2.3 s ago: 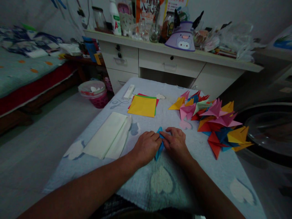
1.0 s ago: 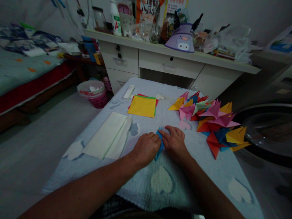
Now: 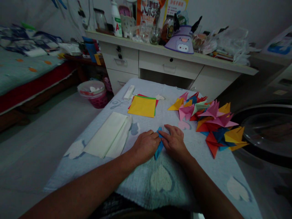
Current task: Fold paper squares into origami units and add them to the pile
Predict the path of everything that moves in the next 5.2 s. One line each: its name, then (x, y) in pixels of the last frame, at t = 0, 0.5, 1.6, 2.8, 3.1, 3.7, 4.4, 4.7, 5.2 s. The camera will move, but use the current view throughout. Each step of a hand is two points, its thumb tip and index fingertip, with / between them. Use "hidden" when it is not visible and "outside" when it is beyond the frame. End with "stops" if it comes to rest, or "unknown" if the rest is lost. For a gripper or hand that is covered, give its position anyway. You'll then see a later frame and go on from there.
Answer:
blue folded origami paper: (159, 144) (159, 143) (158, 143) (158, 142) (159, 142) (160, 141) (162, 139) (163, 135) (161, 136)
left hand: (159, 143)/(158, 144) (158, 142)/(160, 141) (158, 139)/(154, 139) (156, 138)/(155, 134) (156, 139)/(154, 133) (159, 140)/(159, 135) (164, 137)/(162, 139) (163, 134)/(160, 131) (162, 132)/(163, 131)
right hand: (163, 139)/(158, 132) (164, 139)/(163, 127) (164, 138)/(163, 140) (163, 140)/(166, 134) (163, 138)/(166, 134) (161, 137)/(163, 134) (167, 133)/(165, 133) (164, 136)/(165, 137) (169, 135)/(164, 137)

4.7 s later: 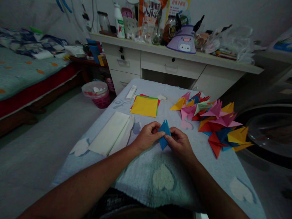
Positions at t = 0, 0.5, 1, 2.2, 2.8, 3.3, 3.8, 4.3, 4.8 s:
left hand: (165, 133)/(162, 130) (163, 131)/(165, 130) (163, 129)/(161, 126) (155, 136)/(159, 137) (157, 135)/(157, 133) (157, 136)/(159, 134) (155, 137)/(158, 133) (153, 136)/(156, 133) (151, 137)/(156, 131)
right hand: (165, 136)/(167, 137) (171, 135)/(165, 136) (168, 133)/(172, 130) (165, 141)/(162, 139) (164, 135)/(165, 137) (160, 136)/(165, 135) (162, 136)/(166, 132) (167, 137)/(168, 131) (169, 136)/(165, 133)

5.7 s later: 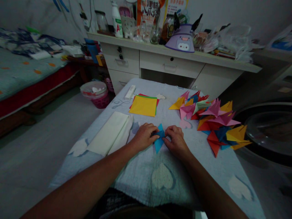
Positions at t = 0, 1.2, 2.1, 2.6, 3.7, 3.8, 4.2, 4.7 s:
left hand: (159, 137)/(159, 136) (162, 134)/(156, 135) (160, 135)/(161, 134) (160, 135)/(161, 136) (164, 138)/(164, 139) stops
right hand: (164, 139)/(164, 136) (163, 143)/(157, 136) (163, 138)/(161, 135) (165, 136)/(164, 137) (165, 135)/(166, 139) stops

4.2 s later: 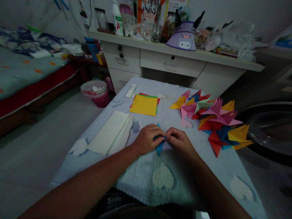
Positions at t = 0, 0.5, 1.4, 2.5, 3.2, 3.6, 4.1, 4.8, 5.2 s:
blue folded origami paper: (160, 141) (160, 141) (160, 141) (160, 139) (162, 134) (162, 138) (161, 143) (197, 120) (191, 123)
left hand: (165, 138)/(165, 139) (165, 138)/(166, 139) (164, 137)/(165, 138) (157, 140)/(160, 130) (160, 132)/(162, 131) (162, 134)/(163, 134) (165, 137)/(164, 129) (160, 127)/(160, 122) (162, 130)/(161, 124)
right hand: (166, 136)/(168, 139) (166, 137)/(169, 140) (166, 138)/(167, 138) (164, 141)/(162, 134) (167, 134)/(167, 135) (170, 133)/(166, 127) (166, 138)/(160, 137) (201, 122)/(202, 123) (198, 124)/(196, 123)

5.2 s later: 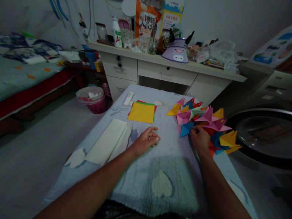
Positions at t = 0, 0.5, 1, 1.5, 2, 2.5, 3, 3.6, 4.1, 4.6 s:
yellow paper square: (142, 113) (142, 113) (142, 113) (142, 113) (142, 113) (142, 113) (143, 112) (144, 108) (165, 115) (161, 136)
left hand: (160, 138)/(159, 131) (160, 142)/(159, 133) (161, 144)/(160, 133) (161, 145)/(161, 135) (161, 150)/(159, 152) (158, 163)/(162, 157) (149, 127)/(148, 115) (141, 114)/(143, 112) (154, 120)/(156, 119) (152, 133)/(145, 119)
right hand: (193, 130)/(191, 129) (193, 128)/(192, 127) (192, 127)/(194, 122) (196, 131)/(201, 124) (166, 142)/(163, 137) (162, 138)/(161, 133) (162, 137)/(161, 133) (162, 138)/(162, 133) (173, 131)/(181, 120) (174, 130)/(176, 124)

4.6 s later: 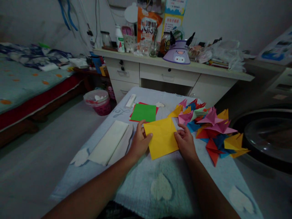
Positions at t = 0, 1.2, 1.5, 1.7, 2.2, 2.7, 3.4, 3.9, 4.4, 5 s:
yellow paper square: (162, 137) (163, 143) (162, 144) (162, 144) (164, 143) (160, 145) (160, 143) (168, 135) (167, 137) (166, 139)
left hand: (152, 134)/(146, 121) (153, 142)/(154, 133) (148, 138)/(153, 132) (149, 138)/(153, 134) (149, 138)/(153, 135) (150, 137)/(149, 124) (154, 135)/(150, 125) (157, 141)/(155, 132) (155, 138)/(153, 136) (153, 134)/(152, 135)
right hand: (175, 132)/(177, 125) (175, 135)/(173, 132) (167, 155)/(165, 138) (175, 158)/(167, 140) (172, 150)/(168, 143) (171, 152)/(166, 146) (175, 147)/(174, 145) (178, 140)/(177, 139) (182, 137)/(182, 138) (180, 138)/(182, 132)

